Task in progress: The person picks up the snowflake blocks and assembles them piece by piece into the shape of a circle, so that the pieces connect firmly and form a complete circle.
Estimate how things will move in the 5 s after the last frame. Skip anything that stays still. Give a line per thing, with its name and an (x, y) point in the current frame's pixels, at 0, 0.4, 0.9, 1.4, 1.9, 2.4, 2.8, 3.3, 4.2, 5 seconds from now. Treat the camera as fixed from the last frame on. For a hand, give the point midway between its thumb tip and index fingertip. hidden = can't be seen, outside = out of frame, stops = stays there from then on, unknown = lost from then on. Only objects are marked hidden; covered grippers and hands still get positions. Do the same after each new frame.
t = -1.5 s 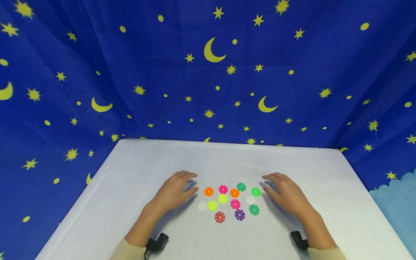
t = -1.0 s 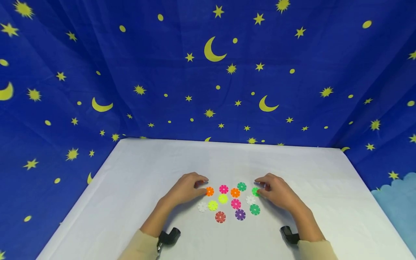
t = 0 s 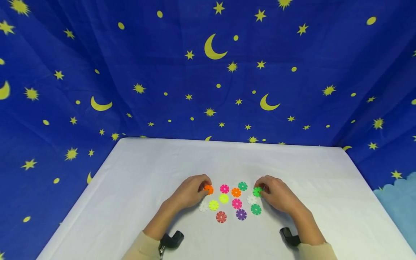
orange snowflake block: (209, 189) (208, 187) (209, 187) (209, 187) (209, 186) (210, 186) (211, 187) (214, 190) (219, 194) (221, 196)
light green snowflake block: (257, 191) (257, 192) (255, 190) (252, 188) (249, 189) (246, 189) (241, 190) (238, 190) (232, 193) (230, 193)
left hand: (208, 189) (207, 186) (208, 186) (207, 186) (207, 185) (208, 186) (210, 187) (213, 189) (219, 193) (220, 193)
right hand: (257, 191) (257, 192) (256, 190) (253, 189) (250, 189) (246, 190) (242, 191) (238, 192) (233, 195) (231, 196)

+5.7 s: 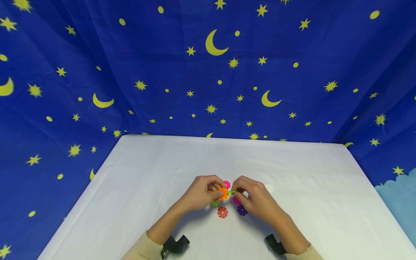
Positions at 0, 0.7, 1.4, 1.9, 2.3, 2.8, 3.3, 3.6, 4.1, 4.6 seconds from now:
orange snowflake block: (224, 194) (223, 190) (220, 186) (220, 186) (220, 185) (222, 186) (222, 188) (222, 189) stops
light green snowflake block: (231, 192) (230, 192) (227, 193) (220, 196) (220, 195) (219, 197) (220, 198) (220, 199) stops
pink snowflake block: (237, 200) (237, 200) (237, 200) (237, 200) (237, 200) (237, 198) (235, 191) (234, 188) stops
left hand: (223, 192) (223, 189) (219, 184) (220, 182) (219, 183) (220, 185) (220, 186) (221, 187) stops

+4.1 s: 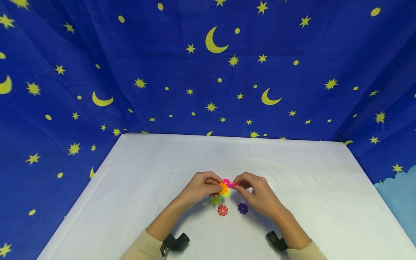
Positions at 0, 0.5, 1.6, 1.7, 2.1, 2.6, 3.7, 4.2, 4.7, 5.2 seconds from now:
right hand: (232, 188) (231, 187) (231, 193) (231, 193) (230, 192) (233, 187) (247, 187) (249, 191) (252, 193) (251, 183)

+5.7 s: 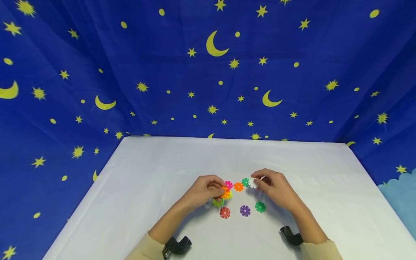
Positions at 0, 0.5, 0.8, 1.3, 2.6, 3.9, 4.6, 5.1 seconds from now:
orange snowflake block: (226, 193) (226, 194) (226, 194) (226, 194) (227, 197) (226, 207) stops
light green snowflake block: (223, 203) (224, 204) (224, 204) (224, 205) (223, 206) (229, 217) stops
white snowflake block: (254, 183) (251, 180) (249, 181) (248, 182) (240, 189) (234, 192) (232, 190) (231, 189)
right hand: (252, 180) (250, 178) (248, 179) (247, 179) (238, 186) (235, 190) (238, 199) (241, 211)

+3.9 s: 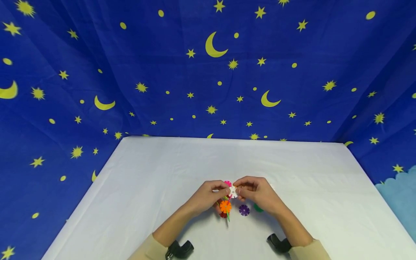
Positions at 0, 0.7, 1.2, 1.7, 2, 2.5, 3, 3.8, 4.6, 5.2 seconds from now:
purple snowflake block: (244, 210) (244, 210) (243, 210) (245, 208) (245, 205) (244, 190) (243, 187) (239, 189) stops
right hand: (234, 189) (237, 198) (240, 210) (242, 210) (241, 206) (241, 193) (241, 189) (237, 191) stops

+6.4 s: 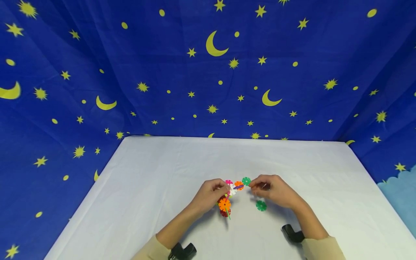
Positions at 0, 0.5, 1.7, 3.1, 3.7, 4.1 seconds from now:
teal green snowflake block: (261, 206) (261, 205) (262, 206) (253, 185) (249, 186) (248, 186)
right hand: (251, 190) (255, 204) (255, 204) (253, 182) (247, 183) (246, 183)

